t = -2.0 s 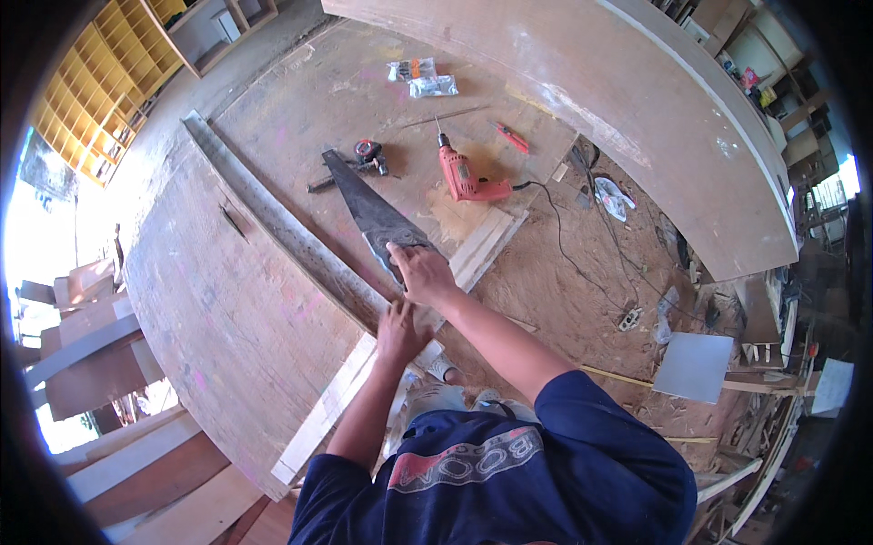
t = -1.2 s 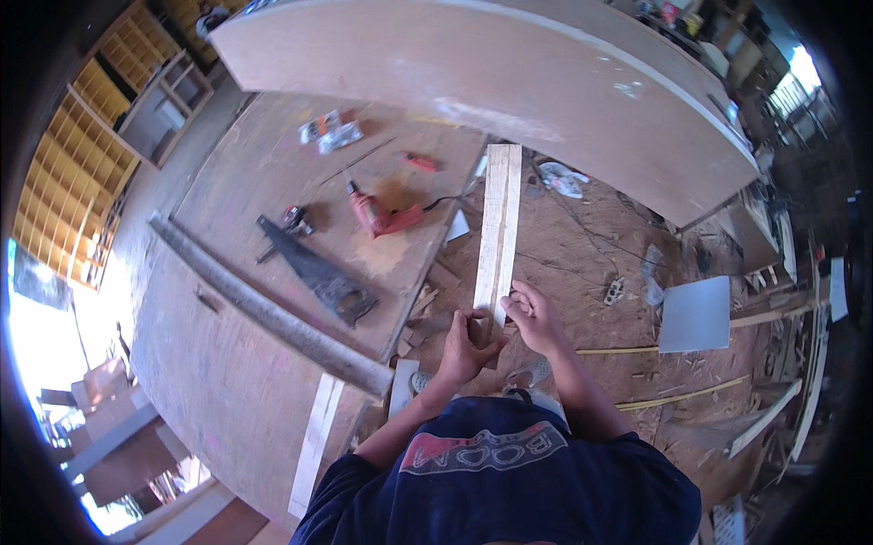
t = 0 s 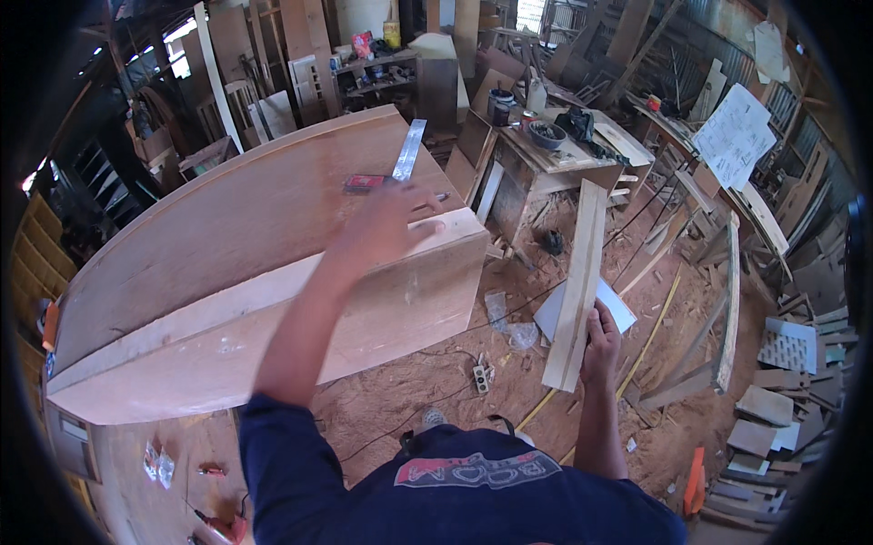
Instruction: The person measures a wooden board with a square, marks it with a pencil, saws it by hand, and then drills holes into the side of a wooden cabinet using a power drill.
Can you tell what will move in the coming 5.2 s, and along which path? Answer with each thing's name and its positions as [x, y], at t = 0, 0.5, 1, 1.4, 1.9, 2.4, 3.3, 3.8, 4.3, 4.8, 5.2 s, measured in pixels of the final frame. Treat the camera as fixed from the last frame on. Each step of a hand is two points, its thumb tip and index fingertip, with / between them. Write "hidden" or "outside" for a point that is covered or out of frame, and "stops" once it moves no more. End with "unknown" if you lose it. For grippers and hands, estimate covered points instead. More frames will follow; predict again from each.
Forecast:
short wooden strip with one white face: [578, 283] [504, 191] [409, 188] [405, 185] [412, 177] [410, 183] [413, 190] [415, 187] [411, 181] [415, 161] [461, 115]
metal try square with red handle: [401, 163] [392, 167] [309, 191] [305, 203] stops
pencil: [427, 203] [393, 195] [394, 198] stops
left hand: [435, 226]/[428, 207] [381, 208]/[374, 202] [300, 226]/[292, 221] [458, 212]/[438, 194] [453, 217]/[440, 202] [447, 214]/[441, 205] [459, 222]/[444, 206] [462, 215]/[444, 201] [470, 208]/[443, 205] [468, 207]/[441, 206] [488, 195]/[457, 174]
right hand: [594, 312]/[588, 297] [525, 202]/[517, 190] [437, 175]/[430, 165] [432, 170]/[424, 161] [430, 168]/[427, 160] [394, 140]/[404, 122] [378, 132]/[396, 112] [380, 129]/[393, 118] [379, 128]/[392, 119] [388, 142]/[394, 119] [443, 94]/[449, 85]

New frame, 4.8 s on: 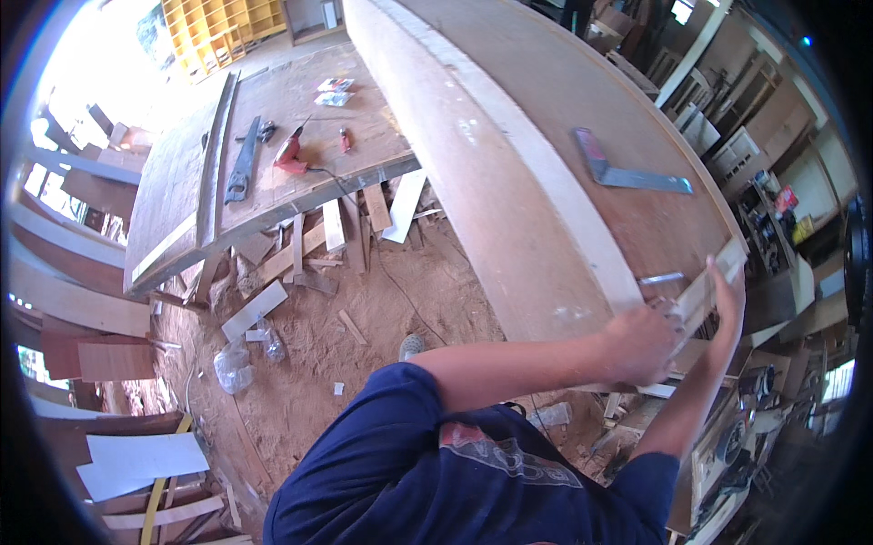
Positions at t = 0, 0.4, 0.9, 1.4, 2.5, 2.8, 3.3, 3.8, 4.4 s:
short wooden strip with one white face: [704, 296] [754, 329] [712, 429] [690, 405] [529, 444] [571, 450] [601, 381] [617, 367] [708, 299]
left hand: [668, 366]/[666, 335] [682, 387]/[701, 344] [583, 456]/[680, 405] [534, 448]/[559, 437] [481, 454]/[473, 442] [522, 459]/[523, 450] [558, 416]/[558, 408] [590, 388]/[582, 383] [690, 317]/[680, 316]
right hand: [716, 258]/[738, 259] [773, 306]/[781, 310] unknown

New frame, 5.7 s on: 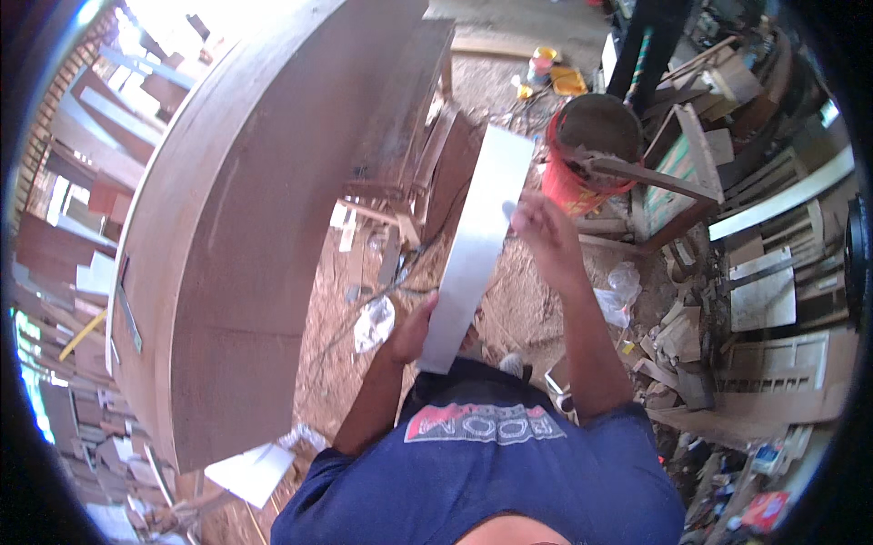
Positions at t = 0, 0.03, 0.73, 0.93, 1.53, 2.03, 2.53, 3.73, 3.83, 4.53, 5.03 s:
short wooden strip with one white face: [477, 245] [473, 239] [408, 55] [333, 28] [297, 38] [311, 45] [316, 43] [317, 98] [315, 92] [288, 99] [294, 110]
blue and white glue packet: hidden hidden outside outside outside outside outside [280, 35] [278, 33] [376, 72] outside
left hand: [429, 290]/[469, 304] [429, 285]/[470, 298] [393, 97]/[418, 104] [343, 53]/[370, 56] [347, 28]/[347, 41] [364, 29]/[363, 45] [356, 41]/[361, 46] [377, 93]/[372, 100] [374, 88]/[369, 96] [335, 94]/[324, 93] [334, 105]/[317, 110]
right hand: [512, 225]/[510, 207] [507, 211]/[505, 193] [428, 25]/[423, 21] outside outside outside outside [278, 44]/[273, 50] [281, 45]/[276, 49] [381, 71]/[375, 70] outside

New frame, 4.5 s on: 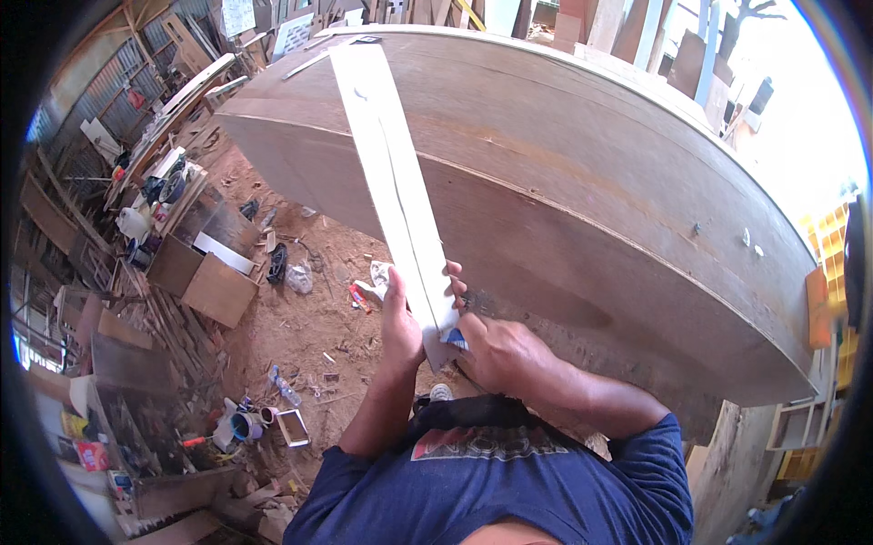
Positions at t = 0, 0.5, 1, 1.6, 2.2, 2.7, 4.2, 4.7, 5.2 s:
short wooden strip with one white face: [397, 202] [369, 213] [400, 214] [350, 248] [208, 300] [173, 282] [266, 75] [297, 76] [294, 91]
blue and white glue packet: [457, 337] [705, 258] [786, 270] [776, 270] stops
small metal screw: [696, 229] [696, 229] [696, 229] [698, 234] hidden hidden hidden hidden [302, 95]
left hand: [383, 269]/[439, 254] [354, 267]/[409, 243] [386, 274]/[445, 259] [347, 314]/[395, 284] [208, 339]/[236, 313] [170, 315]/[195, 294] [232, 80]/[240, 61] [277, 52]/[289, 40] [297, 55]/[303, 51]
right hand: [470, 344]/[477, 335] [698, 277]/[703, 265] [766, 249]/[775, 235] [700, 236]/[697, 233] [682, 207]/[682, 204] [436, 102]/[433, 98] [326, 96]/[336, 93] [263, 90]/[270, 81] [233, 102]/[241, 97]

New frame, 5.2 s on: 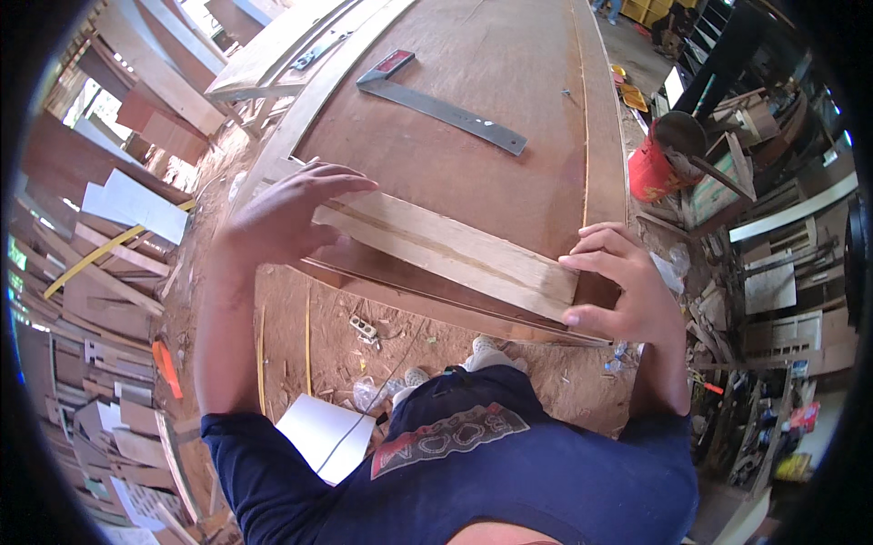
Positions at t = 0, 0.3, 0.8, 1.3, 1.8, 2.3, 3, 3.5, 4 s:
short wooden strip with one white face: [434, 248] [410, 255] [390, 256] [391, 261] [428, 263] [389, 259] [346, 240] stops
left hand: [339, 241]/[369, 184] [344, 267]/[368, 203] [310, 249]/[299, 190] [293, 257]/[300, 209] [279, 256]/[290, 204] [284, 246]/[274, 202] [349, 363]/[345, 345] [281, 357]/[283, 356] [185, 217]/[191, 204]
right hand: [567, 315]/[571, 262] [565, 330]/[574, 267] [566, 330]/[581, 268] [566, 337]/[579, 275] [563, 336]/[570, 276] [559, 345]/[574, 263] [260, 390]/[264, 397] [231, 361]/[238, 353] [205, 239]/[213, 236]

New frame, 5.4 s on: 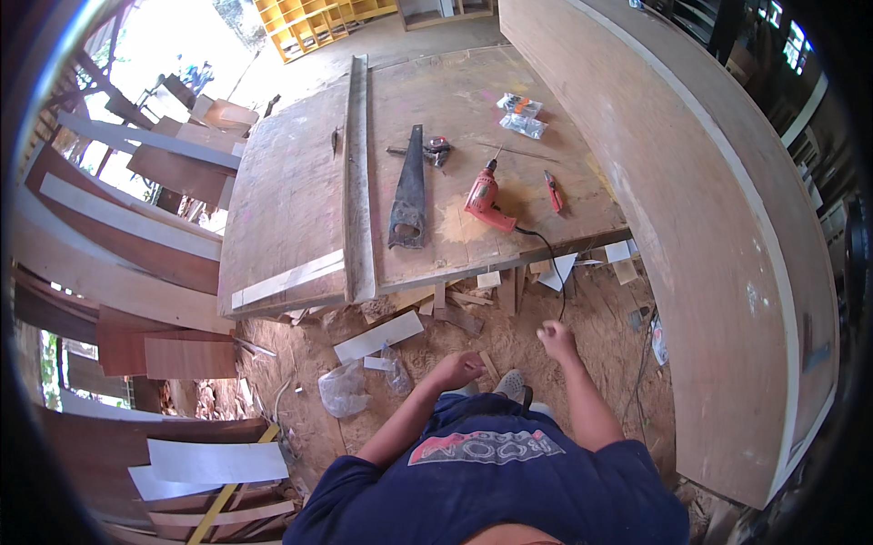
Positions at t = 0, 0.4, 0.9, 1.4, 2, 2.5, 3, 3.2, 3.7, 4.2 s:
red power drill: [484, 198] [484, 198] [486, 196] [590, 312] outside outside hidden hidden hidden hidden
left hand: [485, 373]/[480, 368] [489, 344]/[494, 346] [493, 272]/[495, 281] [593, 266]/[608, 303] outside/[663, 543] [834, 292]/[834, 287] [823, 263]/[820, 262] [830, 271]/[829, 266] unknown
right hand: [538, 333]/[545, 326] [508, 247]/[515, 230] [498, 232]/[505, 211] [557, 362]/[579, 347] outside outside outside outside unknown

